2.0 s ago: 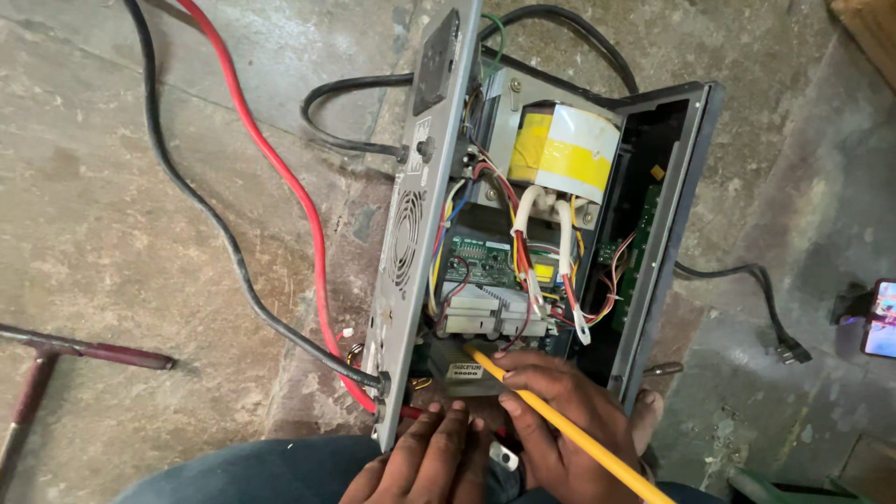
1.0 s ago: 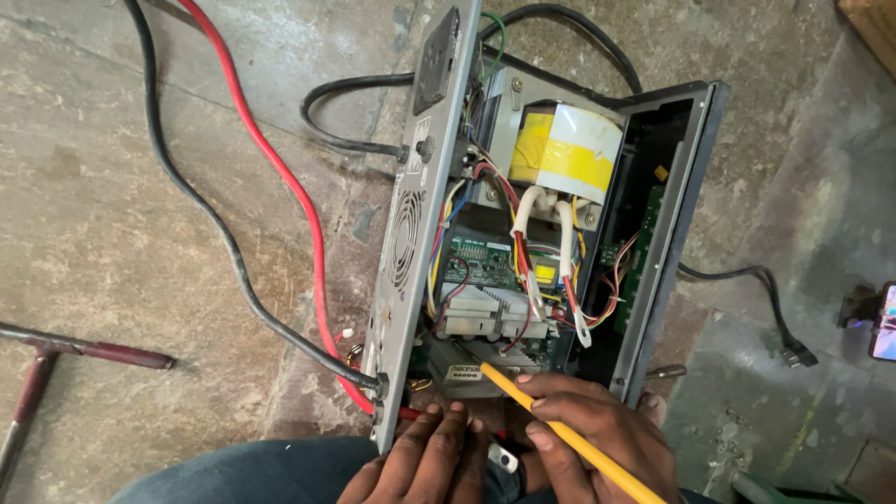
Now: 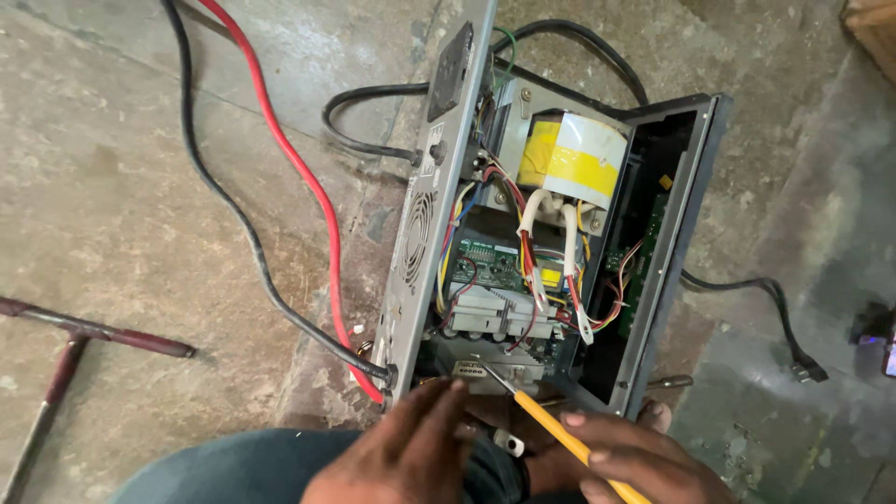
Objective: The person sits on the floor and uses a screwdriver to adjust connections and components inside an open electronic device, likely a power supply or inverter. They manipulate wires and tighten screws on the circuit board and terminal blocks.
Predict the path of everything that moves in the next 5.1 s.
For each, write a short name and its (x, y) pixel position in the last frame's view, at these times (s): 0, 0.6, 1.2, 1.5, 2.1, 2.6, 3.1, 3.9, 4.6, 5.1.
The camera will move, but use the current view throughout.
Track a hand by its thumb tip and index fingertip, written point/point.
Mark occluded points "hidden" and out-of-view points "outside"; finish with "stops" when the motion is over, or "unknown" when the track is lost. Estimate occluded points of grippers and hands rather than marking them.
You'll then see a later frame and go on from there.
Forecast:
long screwdriver with yellow shaft and green handle: (595, 462) (536, 473) outside outside outside outside outside outside outside outside
small metal screw: hidden (492, 454) (395, 394) (428, 415) outside outside outside (531, 495) hidden hidden
left hand: (458, 432)/(454, 381) (474, 455)/(506, 441) (367, 419)/(387, 389) (409, 436)/(418, 399) outside outside outside outside/(506, 467) (551, 312)/(530, 277) (546, 326)/(552, 296)
right hand: (591, 484)/(601, 458) (649, 422)/(623, 371) outside outside outside outside outside outside outside outside/(733, 495)

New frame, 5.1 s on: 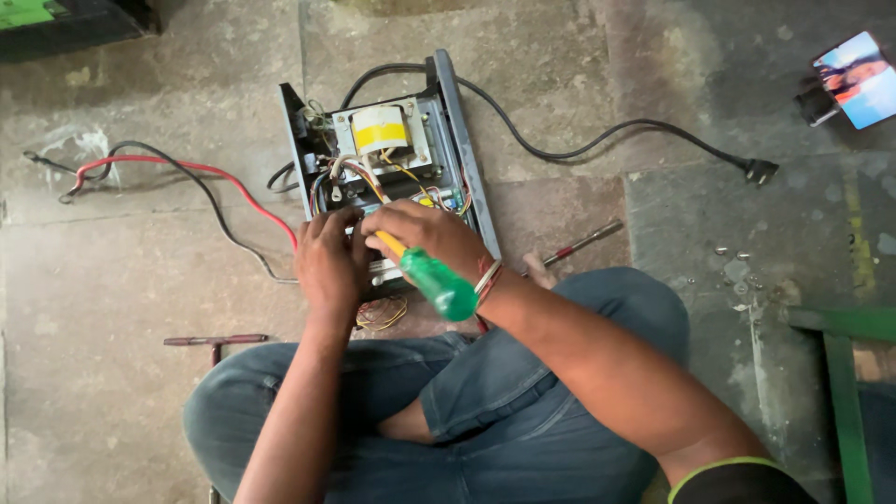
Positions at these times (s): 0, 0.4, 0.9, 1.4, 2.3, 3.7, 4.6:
long screwdriver with yellow shaft and green handle: (420, 267) (416, 222) (394, 196) (374, 220) (443, 209) (531, 217) (525, 213)
left hand: (361, 225)/(355, 213) (366, 226)/(360, 214) (354, 220)/(352, 206) (342, 208)/(342, 212) (348, 221)/(350, 218) (344, 213)/(344, 206) (355, 215)/(363, 210)
right hand: (373, 245)/(366, 229) (371, 232)/(374, 219) (361, 221)/(362, 211) (376, 221)/(364, 217) (383, 207)/(378, 193) (398, 190)/(396, 180) (398, 188)/(396, 178)

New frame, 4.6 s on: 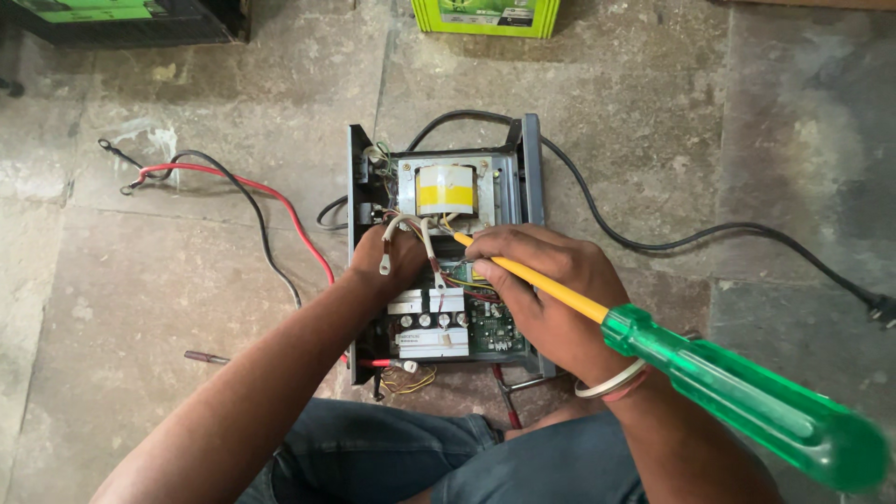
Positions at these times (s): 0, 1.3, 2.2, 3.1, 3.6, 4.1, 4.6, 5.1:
long screwdriver with yellow shaft and green handle: (638, 335) (595, 330) (590, 332) (631, 330) (624, 330) (626, 331) (607, 315) (528, 294)
right hand: (477, 264)/(477, 250) (474, 258)/(471, 241) (473, 259)/(470, 242) (480, 260)/(478, 246) (477, 262)/(474, 248) (474, 264)/(473, 251) (461, 279)/(456, 264) (442, 283)/(442, 269)

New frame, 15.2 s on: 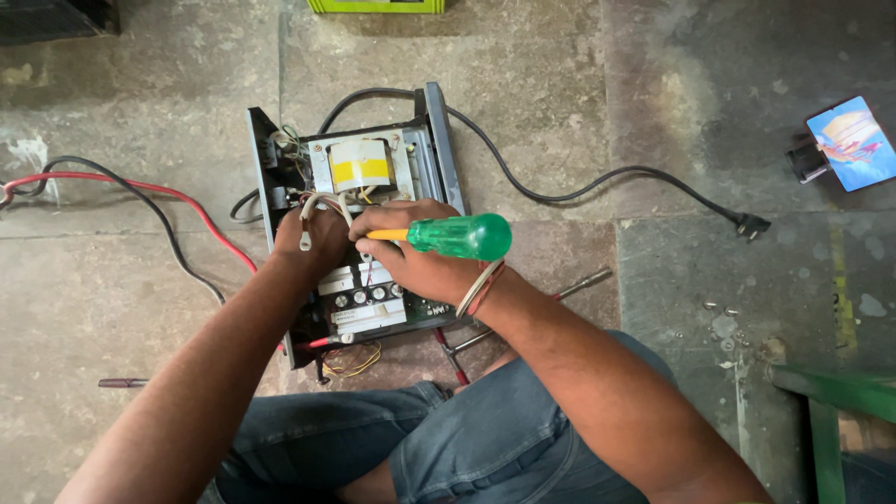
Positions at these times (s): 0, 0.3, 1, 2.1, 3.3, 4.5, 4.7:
long screwdriver with yellow shaft and green handle: (433, 235) (433, 233) (456, 214) (370, 169) (367, 194) (364, 202) (367, 202)
left hand: (338, 231)/(339, 226) (334, 237)/(333, 233) (309, 271)/(312, 244) (335, 252)/(340, 237) (330, 247)/(343, 231) (344, 252)/(344, 239) (342, 253)/(344, 240)
right hand: (358, 246)/(358, 234) (358, 247)/(357, 233) (355, 245)/(355, 227) (336, 215)/(335, 198) (334, 232)/(331, 213) (338, 236)/(326, 220) (339, 238)/(328, 222)

